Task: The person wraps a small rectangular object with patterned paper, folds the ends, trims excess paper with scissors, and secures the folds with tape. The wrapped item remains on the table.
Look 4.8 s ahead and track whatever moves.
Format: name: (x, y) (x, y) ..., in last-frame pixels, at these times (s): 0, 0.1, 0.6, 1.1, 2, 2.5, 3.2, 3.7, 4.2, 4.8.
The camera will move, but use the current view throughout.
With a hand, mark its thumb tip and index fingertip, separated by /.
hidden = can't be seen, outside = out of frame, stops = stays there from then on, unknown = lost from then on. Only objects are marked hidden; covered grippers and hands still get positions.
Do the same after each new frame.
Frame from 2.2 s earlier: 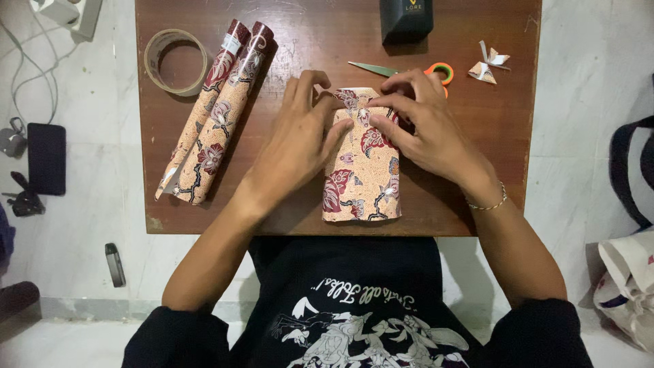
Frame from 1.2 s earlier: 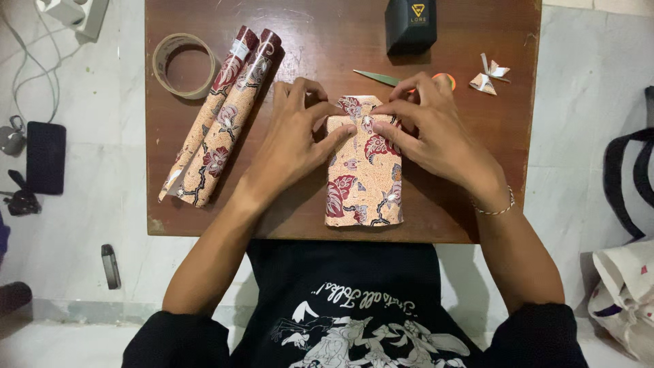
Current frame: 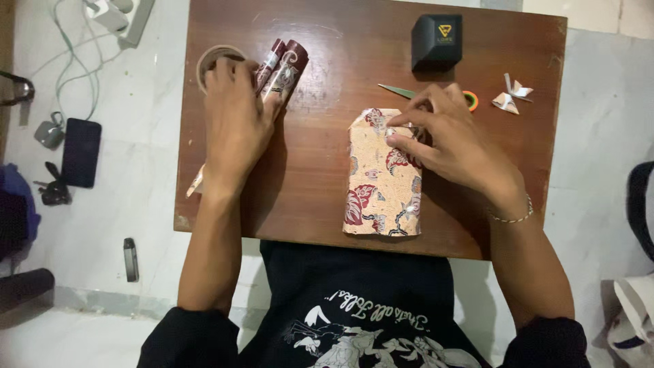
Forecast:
roll of white tape: (222, 67) (223, 66) (224, 66) (380, 34) (393, 60) (393, 61) (392, 53) (387, 51) (365, 31) (365, 33)
left hand: (279, 98)/(252, 63) (276, 95)/(250, 66) (234, 89)/(236, 82) (366, 57)/(370, 30) (392, 102)/(399, 48) (388, 101)/(395, 49) (386, 88)/(369, 61) (380, 84)/(388, 74) (365, 74)/(370, 67) (367, 75)/(372, 70)
right hand: (390, 144)/(392, 127) (392, 145)/(392, 126) (435, 84)/(433, 77) (402, 100)/(423, 58) (402, 101)/(422, 72) (398, 89)/(407, 73) (395, 88)/(401, 80) (395, 91)/(412, 74) (449, 125)/(454, 98) (449, 123)/(451, 98)

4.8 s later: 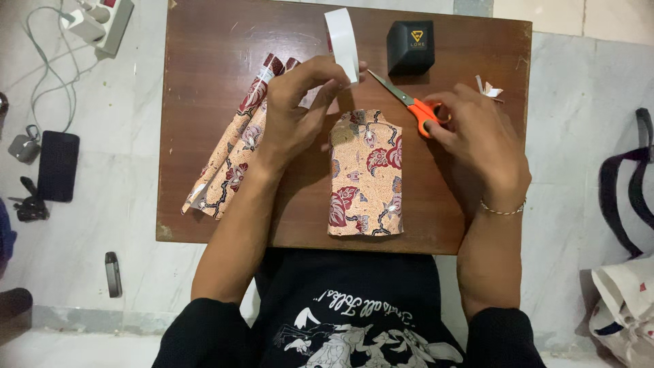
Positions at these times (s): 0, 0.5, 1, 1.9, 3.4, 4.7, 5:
roll of white tape: (341, 43) (337, 44) (317, 33) (321, 36) (317, 36) (326, 39) (325, 41)
orange-handled scissors: (411, 102) (430, 75) (364, 141) (365, 142) (380, 143) (360, 139) (359, 140)
left hand: (346, 83)/(350, 78) (340, 82)/(344, 78) (325, 65)/(314, 50) (326, 63)/(301, 52) (328, 72)/(324, 70) (329, 89)/(326, 77) (320, 94)/(325, 80)
right hand: (428, 126)/(429, 102) (432, 124)/(429, 88) (376, 179)/(366, 157) (377, 178)/(364, 154) (395, 178)/(379, 149) (372, 175)/(359, 148) (370, 174)/(360, 146)

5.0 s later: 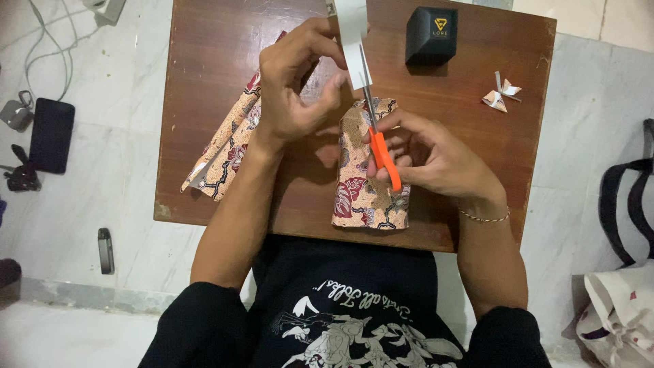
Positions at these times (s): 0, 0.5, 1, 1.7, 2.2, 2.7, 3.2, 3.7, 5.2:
left hand: (337, 79)/(345, 63) (347, 67)/(348, 61) (344, 64)/(345, 60) (344, 66)/(345, 61) (345, 65)/(344, 61) (344, 65)/(345, 61) (345, 67)/(344, 63) (344, 66)/(343, 62) (346, 61)/(343, 59)
right hand: (381, 167)/(372, 137) (377, 167)/(367, 136) (375, 168)/(364, 139) (370, 167)/(363, 137) stops

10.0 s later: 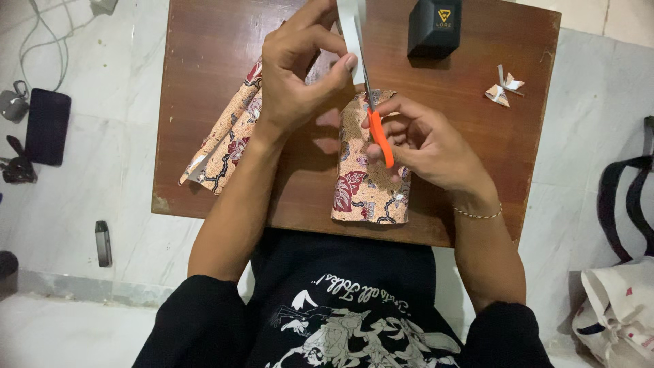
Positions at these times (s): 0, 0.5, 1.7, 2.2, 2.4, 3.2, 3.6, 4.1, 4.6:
roll of white tape: (349, 13) (349, 11) (414, 30) (419, 33) (415, 30) (415, 33) (417, 35) (417, 37) (414, 40)
orange-handled scissors: (372, 108) (373, 119) (466, 53) (470, 62) (470, 60) (482, 61) (486, 60) (480, 57) (478, 52)
left hand: (352, 62)/(351, 58) (346, 59)/(347, 55) (385, 106)/(383, 100) (389, 110)/(385, 105) (391, 107)/(387, 102) (395, 100)/(387, 98) (398, 98)/(389, 95) (395, 98)/(384, 81) (398, 94)/(380, 70)
right hand: (370, 152)/(366, 123) (375, 168)/(367, 135) (414, 81)/(449, 58) (415, 87)/(449, 63) (418, 84)/(450, 63) (418, 84)/(456, 64) (422, 82)/(458, 63) (422, 83)/(455, 59) (423, 83)/(455, 56)

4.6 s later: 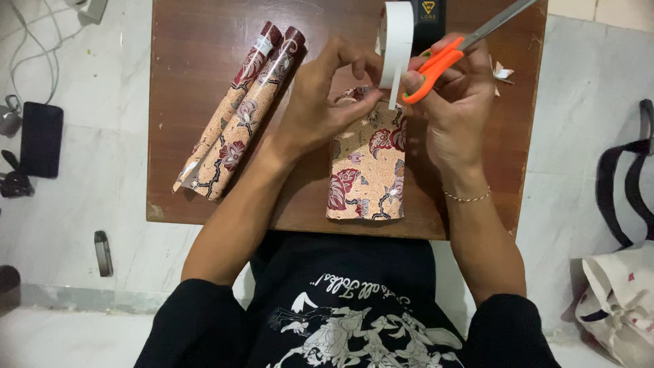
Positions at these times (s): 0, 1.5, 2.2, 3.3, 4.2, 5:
roll of white tape: (395, 36) (358, 81) (341, 103) (351, 120) (344, 117) (338, 123)
orange-handled scissors: (461, 45) (417, 62) (445, 86) (426, 101) (422, 94) (432, 94)
narrow strip of tape: hidden hidden (346, 53) (358, 70) (359, 67) (362, 55)
left hand: (383, 91)/(363, 68) (370, 83)/(364, 70) (349, 65)/(343, 58) (362, 75)/(356, 72) (365, 72)/(359, 69) (369, 61)/(369, 57)
right hand: (408, 79)/(439, 50) (374, 102)/(396, 70) (459, 124)/(453, 85) (462, 124)/(441, 93) (460, 117)/(441, 80) (462, 117)/(446, 84)

